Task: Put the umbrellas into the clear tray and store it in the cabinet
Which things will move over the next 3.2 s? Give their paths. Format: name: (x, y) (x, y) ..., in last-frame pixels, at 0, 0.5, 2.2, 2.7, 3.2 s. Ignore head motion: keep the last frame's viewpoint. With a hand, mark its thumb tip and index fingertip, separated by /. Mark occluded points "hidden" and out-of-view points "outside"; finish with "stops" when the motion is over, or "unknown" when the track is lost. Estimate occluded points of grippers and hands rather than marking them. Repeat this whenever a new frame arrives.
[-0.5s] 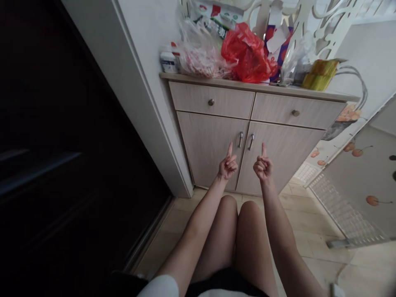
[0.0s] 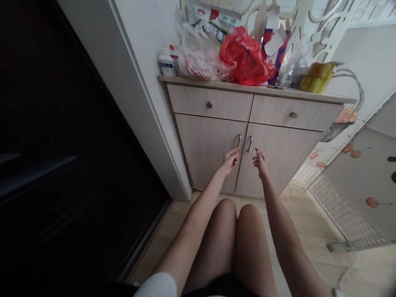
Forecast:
left cabinet door: (212, 153) (212, 155) (144, 164) stops
right cabinet door: (278, 159) (279, 161) (328, 197) stops
white storage case: (244, 133) (244, 133) (244, 133) (246, 135) (224, 136)
left hand: (238, 153)/(239, 149) (238, 149)/(239, 149) (205, 163)/(200, 153) (237, 138)/(238, 130) (214, 140)/(217, 134)
right hand: (257, 152)/(255, 148) (251, 146)/(249, 148) (299, 178)/(303, 170) unknown

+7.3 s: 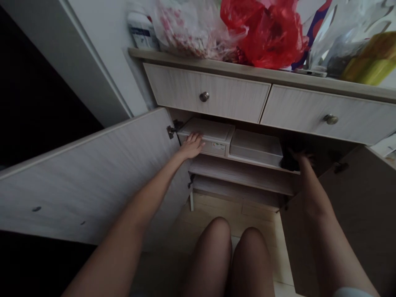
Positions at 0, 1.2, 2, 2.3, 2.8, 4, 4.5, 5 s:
left cabinet door: (102, 177) (127, 190) (210, 165) (211, 160) (210, 159) (207, 166) (207, 166) (206, 172)
right cabinet door: (356, 223) (358, 234) (294, 177) (296, 174) (296, 174) (306, 188) (306, 188) hidden
left hand: (203, 143)/(202, 135) (49, 237)/(82, 224) (240, 171)/(238, 171) (243, 163)/(241, 163) (245, 159)/(243, 159) (237, 156)/(240, 177) (244, 146)/(246, 162) (242, 161)/(242, 162)
right hand: (287, 148)/(305, 149) outside (259, 168)/(257, 166) (257, 158)/(255, 157) (256, 155)/(255, 155) (282, 160)/(269, 178) unknown

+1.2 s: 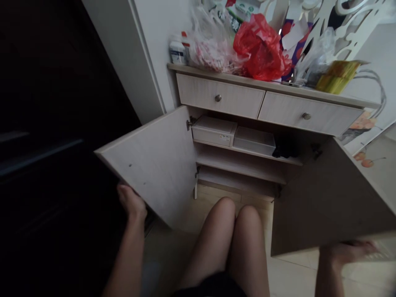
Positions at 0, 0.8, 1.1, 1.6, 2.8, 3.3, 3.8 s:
left cabinet door: (156, 165) (216, 152) (217, 149) (216, 148) (217, 149) stops
right cabinet door: (328, 202) (283, 162) (285, 161) (284, 160) (287, 162) (287, 162) hidden
left hand: (121, 181)/(132, 181) (241, 155)/(239, 156) (243, 150)/(242, 151) (244, 148)/(243, 148) (239, 140)/(241, 158) (244, 135)/(245, 149) (243, 147)/(243, 149)
right hand: (351, 226)/(344, 213) (255, 151)/(254, 152) (254, 146)/(252, 146) (253, 143)/(252, 145) (270, 142)/(262, 157) unknown

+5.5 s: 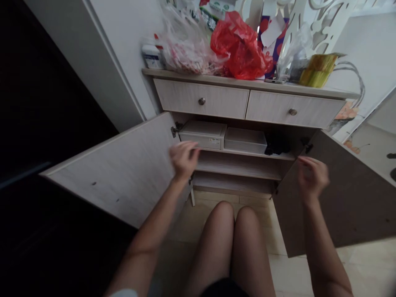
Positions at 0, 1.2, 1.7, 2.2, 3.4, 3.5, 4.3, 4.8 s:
clear plastic tray: (245, 140) (237, 211) (238, 213) hidden (239, 213) stops
black folded umbrella: (271, 145) (271, 145) (271, 145) (268, 142) (236, 199) stops
navy folded umbrella: hidden (278, 145) (278, 145) (278, 145) (278, 145) (278, 145) (277, 143) (274, 157)
left hand: (196, 149)/(196, 147) (208, 226)/(216, 226) (205, 211)/(209, 206) unknown
right hand: (295, 160)/(295, 157) (273, 232)/(265, 230) (268, 170)/(269, 166) (264, 150)/(266, 147) (257, 203)/(249, 201) (256, 203)/(250, 201) (272, 150)/(278, 148) (286, 168)/(287, 166)

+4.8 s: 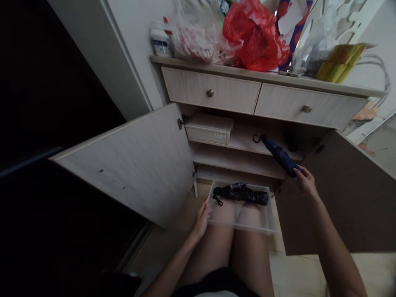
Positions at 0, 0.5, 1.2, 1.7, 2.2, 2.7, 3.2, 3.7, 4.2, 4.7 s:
white storage case: (209, 130) (209, 130) (209, 130) (209, 130) (209, 130) (209, 130) (209, 130) (209, 130) (214, 130) (227, 135)
navy folded umbrella: (280, 156) (246, 213) (239, 208) stops
plaid folded umbrella: (292, 139) (292, 139) (292, 139) (288, 142) (269, 173) (242, 217) (239, 220) stops
left hand: (207, 201)/(209, 197) (209, 201)/(213, 195) (207, 204)/(212, 198) (204, 205)/(211, 200) (204, 204)/(211, 198) (206, 206)/(212, 198) (206, 207)/(211, 198) (214, 146)/(213, 138) (231, 136)/(233, 132) (207, 125)/(208, 133)
right hand: (293, 167)/(294, 165) (271, 216)/(266, 208) (271, 167)/(270, 164) (282, 149)/(289, 146) unknown

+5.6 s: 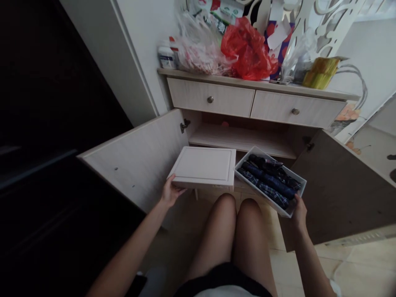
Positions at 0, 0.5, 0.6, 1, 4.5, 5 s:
white storage case: (204, 167) (206, 166) (205, 166) (210, 177) (243, 130) (243, 129)
clear plastic tray: (270, 181) (273, 185) (273, 185) (265, 195) hidden hidden
left hand: (176, 176)/(180, 173) (177, 176)/(180, 175) (177, 175)/(180, 174) (179, 180)/(182, 180) (227, 134)/(227, 134) (165, 196)/(154, 193)
right hand: (294, 194)/(291, 193) (297, 197)/(293, 194) (297, 197)/(293, 193) (290, 196)/(285, 195) (259, 135)/(262, 136) unknown

